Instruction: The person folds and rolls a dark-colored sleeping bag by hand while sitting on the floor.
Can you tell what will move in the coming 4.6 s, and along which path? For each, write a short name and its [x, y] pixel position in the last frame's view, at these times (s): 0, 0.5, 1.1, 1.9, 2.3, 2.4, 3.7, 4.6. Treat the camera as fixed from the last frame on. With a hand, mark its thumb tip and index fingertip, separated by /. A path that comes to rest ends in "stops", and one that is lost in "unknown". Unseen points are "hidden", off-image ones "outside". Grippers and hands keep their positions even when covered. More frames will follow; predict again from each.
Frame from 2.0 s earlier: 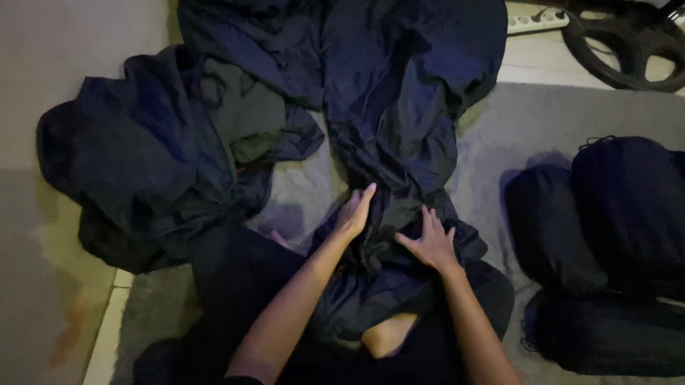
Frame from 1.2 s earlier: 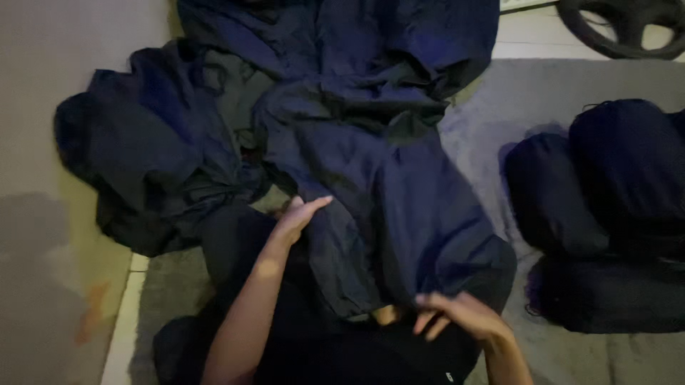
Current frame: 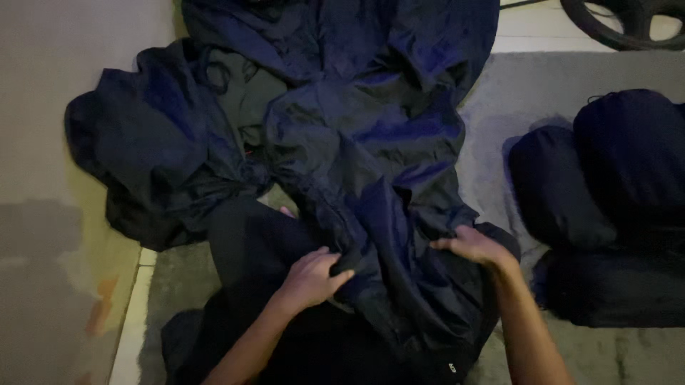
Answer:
dark navy sleeping bag: [385, 160] [441, 43] [403, 116] [400, 123] [389, 110] [390, 111] [446, 34] [399, 171]
right hand: [439, 244]/[448, 243] [643, 38]/[635, 32] [564, 203]/[559, 205] [417, 215]/[428, 193] [373, 226]/[383, 207] [385, 219]/[397, 206] [563, 79]/[569, 66] [446, 261]/[443, 247]

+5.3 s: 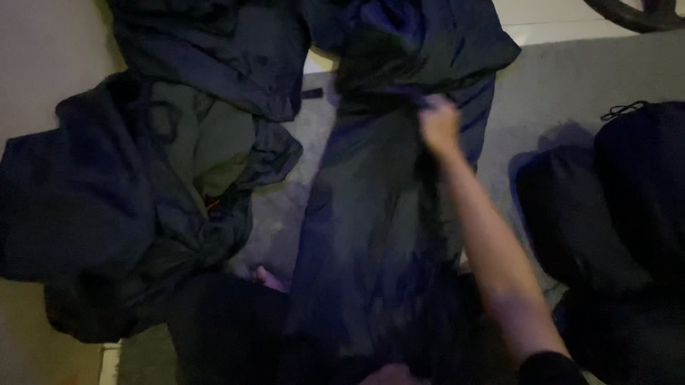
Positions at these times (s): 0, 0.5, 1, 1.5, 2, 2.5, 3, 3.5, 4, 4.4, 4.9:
dark navy sleeping bag: [391, 176] [400, 177] [390, 213] [387, 214] [398, 168] [426, 56] [379, 229] [387, 203] [370, 218] [371, 237] [377, 189]
right hand: [426, 115]/[424, 106] [456, 123]/[461, 131] [450, 162]/[455, 169] [444, 166]/[469, 181] [436, 165]/[444, 164] outside [476, 307]/[462, 306] [433, 219]/[441, 215] [438, 271]/[428, 261] [452, 320]/[443, 314] [357, 117]/[388, 100]

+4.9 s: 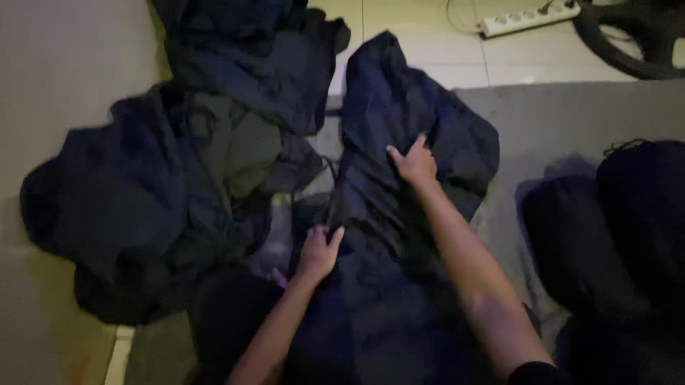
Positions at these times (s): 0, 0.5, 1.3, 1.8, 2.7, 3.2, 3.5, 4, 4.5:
dark navy sleeping bag: [398, 219] [405, 231] [397, 227] [407, 234] [376, 217] [391, 183] [388, 222] [404, 244] [380, 104]
left hand: [346, 230]/[332, 232] [336, 232]/[321, 229] [344, 228]/[329, 215] [339, 227]/[339, 238] [355, 156]/[328, 163] [365, 127]/[321, 114] [346, 223]/[323, 221] [315, 194]/[322, 203] outside
right hand: [386, 152]/[415, 139] [494, 155]/[497, 157] [448, 131]/[474, 151] [477, 157]/[488, 152] [407, 167]/[425, 164] [472, 102]/[496, 94] [434, 223]/[451, 226] [535, 217]/[531, 194] outside

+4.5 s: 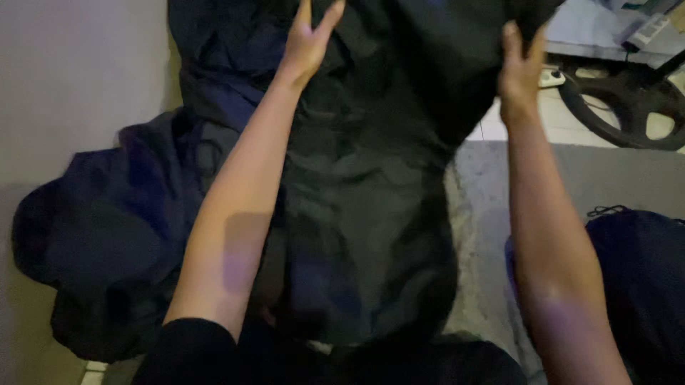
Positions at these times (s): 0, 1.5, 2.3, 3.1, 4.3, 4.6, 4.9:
dark navy sleeping bag: [385, 155] [375, 200] [386, 174] [383, 206] [382, 212] [386, 214] [380, 208]
left hand: [352, 5]/outside [340, 277]/[317, 266] [344, 210]/[326, 208] [325, 257]/[310, 261] [324, 274]/[314, 274] [329, 329]/[307, 318] [288, 249]/[285, 246]
right hand: [507, 20]/[542, 7] [409, 306]/[428, 289] [437, 225]/[449, 224] [425, 275]/[435, 294] [416, 308]/[418, 290] [430, 302]/[428, 288] [413, 310]/[415, 294]

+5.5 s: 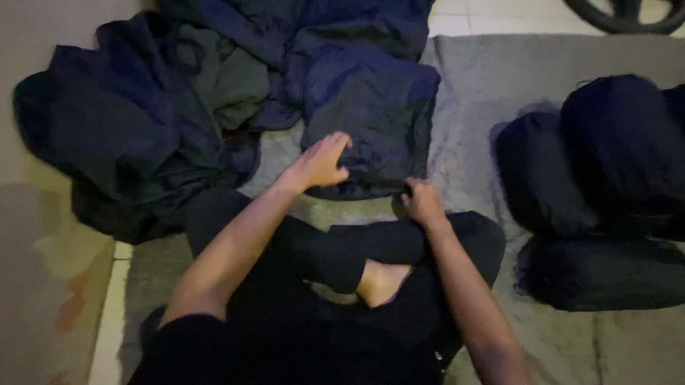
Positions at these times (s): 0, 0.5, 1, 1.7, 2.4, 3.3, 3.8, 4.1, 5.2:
left hand: [352, 177]/[359, 147] [318, 194]/[325, 179] [321, 172]/[324, 158] [325, 196]/[335, 167] [326, 171]/[324, 172] [325, 191]/[328, 165] [321, 181]/[317, 177] [319, 182]/[327, 171] [338, 194]/[340, 175]
right hand: [402, 200]/[406, 183] [404, 193]/[409, 178] [402, 179]/[408, 174] [367, 174]/[369, 166] [393, 192]/[394, 181] [399, 193]/[398, 179] [395, 186]/[402, 178] [395, 184]/[403, 175] [389, 188]/[395, 177]

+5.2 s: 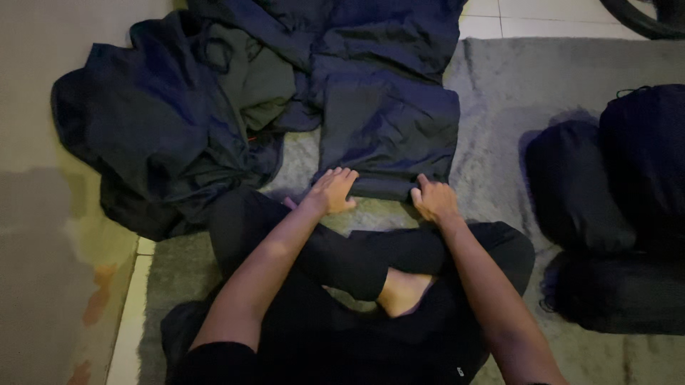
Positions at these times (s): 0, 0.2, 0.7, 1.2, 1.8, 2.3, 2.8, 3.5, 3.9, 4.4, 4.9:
dark navy sleeping bag: [387, 105] [388, 104] [385, 103] [386, 102] [387, 103] [385, 109] [380, 114] stops
left hand: [358, 199]/[361, 180] [363, 192]/[358, 178] [358, 186]/[357, 172] [347, 197]/[346, 170] [362, 185]/[354, 174] [379, 211]/[380, 182] [381, 211]/[373, 180] [383, 219]/[387, 185] [368, 217]/[354, 182] [336, 184]/[313, 178] [326, 175]/[308, 178]
right hand: [410, 195]/[417, 184] [413, 194]/[424, 183] [405, 198]/[404, 181] [433, 199]/[440, 174] [402, 203]/[411, 181] [401, 193]/[411, 195] [397, 189]/[413, 201] [390, 221]/[396, 189] [397, 219]/[415, 189] [422, 189]/[447, 184] [428, 184]/[437, 188]

